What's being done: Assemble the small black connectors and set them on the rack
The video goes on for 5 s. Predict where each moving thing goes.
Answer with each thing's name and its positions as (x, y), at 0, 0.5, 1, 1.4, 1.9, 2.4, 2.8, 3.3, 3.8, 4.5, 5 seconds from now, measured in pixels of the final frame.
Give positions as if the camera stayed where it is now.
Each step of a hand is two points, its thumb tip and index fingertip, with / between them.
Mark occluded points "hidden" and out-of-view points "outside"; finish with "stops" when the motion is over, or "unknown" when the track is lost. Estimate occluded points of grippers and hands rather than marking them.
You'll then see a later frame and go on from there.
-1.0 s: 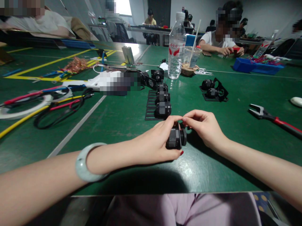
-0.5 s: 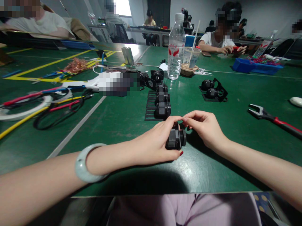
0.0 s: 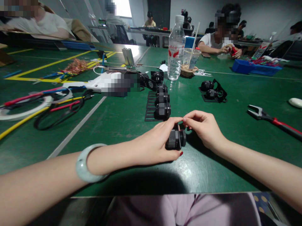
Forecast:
right hand: (185, 121)/(183, 122) (185, 121)/(184, 122) (184, 121)/(183, 122) (185, 121)/(184, 122) (184, 121)/(182, 120) (184, 120)/(182, 121) (184, 120)/(182, 121) (194, 114)/(183, 119) (195, 119)/(179, 117) (194, 117)/(179, 119) (190, 123)/(183, 117)

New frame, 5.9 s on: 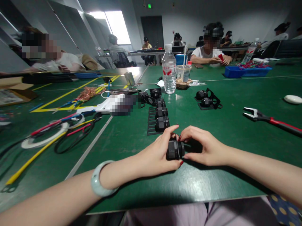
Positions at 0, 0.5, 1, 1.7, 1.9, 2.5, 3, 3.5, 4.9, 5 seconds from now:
right hand: (187, 160)/(182, 146) (186, 158)/(181, 144) (185, 154)/(180, 145) (188, 162)/(182, 142) (186, 159)/(183, 143) (185, 160)/(183, 145) (184, 157)/(181, 144) (186, 161)/(182, 142) (185, 156)/(181, 143) (185, 155)/(182, 143)

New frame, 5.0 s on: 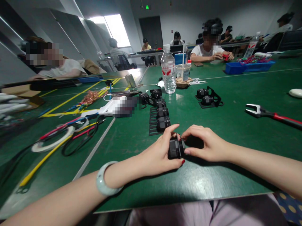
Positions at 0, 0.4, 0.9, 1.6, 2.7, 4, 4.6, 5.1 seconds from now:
left hand: (182, 162)/(181, 126) (182, 162)/(181, 127) (182, 162)/(182, 132) (182, 163)/(181, 137) (182, 162)/(183, 136) (182, 162)/(184, 134) stops
right hand: (186, 154)/(183, 142) (186, 154)/(182, 142) (187, 154)/(185, 140) (187, 147)/(185, 138) (180, 133)/(180, 135) (183, 132)/(183, 134) stops

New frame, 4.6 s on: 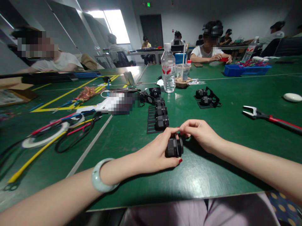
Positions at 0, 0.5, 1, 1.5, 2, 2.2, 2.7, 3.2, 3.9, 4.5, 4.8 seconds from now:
right hand: (181, 131)/(182, 133) (181, 130)/(182, 131) (187, 126)/(189, 131) (193, 139)/(188, 129) (188, 157)/(181, 144) (187, 156)/(183, 145) (185, 156)/(182, 142) (184, 156)/(181, 138) (183, 153)/(180, 140) (185, 152)/(182, 140) (187, 157)/(185, 145)

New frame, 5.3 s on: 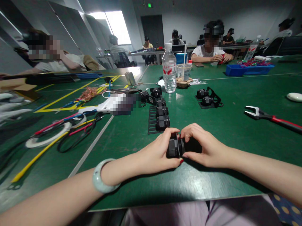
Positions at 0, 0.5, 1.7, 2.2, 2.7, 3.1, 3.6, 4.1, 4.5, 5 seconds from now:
right hand: (186, 158)/(189, 145) (186, 156)/(185, 142) (187, 159)/(185, 141) (189, 158)/(187, 147) (188, 158)/(188, 146) (188, 158)/(189, 146) (186, 158)/(188, 144) (185, 157)/(185, 140) stops

